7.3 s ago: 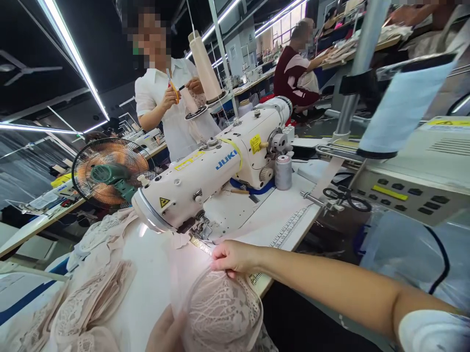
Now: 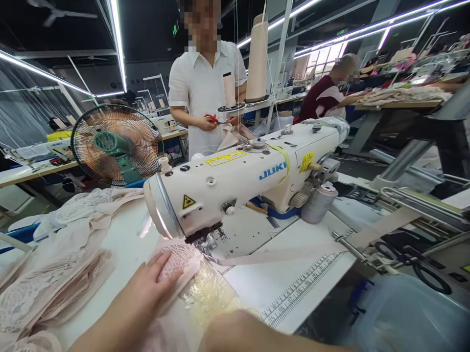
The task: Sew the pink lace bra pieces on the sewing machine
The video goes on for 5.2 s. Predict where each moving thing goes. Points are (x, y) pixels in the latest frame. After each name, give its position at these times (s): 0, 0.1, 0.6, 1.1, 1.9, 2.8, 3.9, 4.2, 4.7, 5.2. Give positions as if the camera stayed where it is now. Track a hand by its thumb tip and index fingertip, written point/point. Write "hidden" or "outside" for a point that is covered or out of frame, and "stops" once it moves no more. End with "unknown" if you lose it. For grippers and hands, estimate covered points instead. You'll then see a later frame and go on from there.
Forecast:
pink lace bra piece: (176, 279) (171, 284) (157, 292) (163, 282) (174, 283) (150, 298) (199, 287) (203, 294) (205, 294) (205, 287)
left hand: (224, 293)/(243, 275) (230, 290)/(245, 282) (266, 309)/(276, 286) (261, 295)/(273, 282) (249, 263)/(259, 252) (236, 268)/(231, 279) (257, 270)/(258, 257) (261, 272)/(260, 257) (260, 267)/(258, 252) (252, 267)/(256, 251)

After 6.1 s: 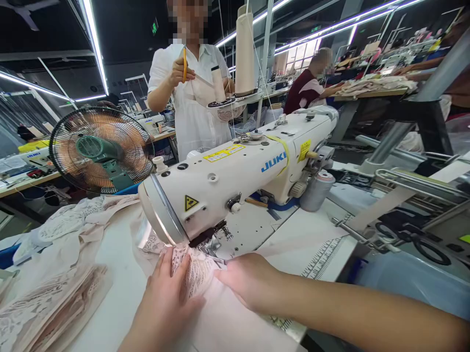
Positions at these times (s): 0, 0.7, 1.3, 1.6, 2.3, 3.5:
pink lace bra piece: (204, 291) (198, 278) (188, 277) (185, 277) (172, 265) (162, 255)
left hand: (255, 293)/(245, 255) (242, 263)/(237, 247) outside/(298, 304) (285, 346)/(289, 299) (252, 303)/(267, 277) (262, 289)/(271, 276)
right hand: (307, 291)/(293, 286) (305, 294)/(272, 269) (334, 320)/(321, 318) (332, 314)/(316, 314) (309, 292)/(299, 290) (302, 292)/(270, 261)

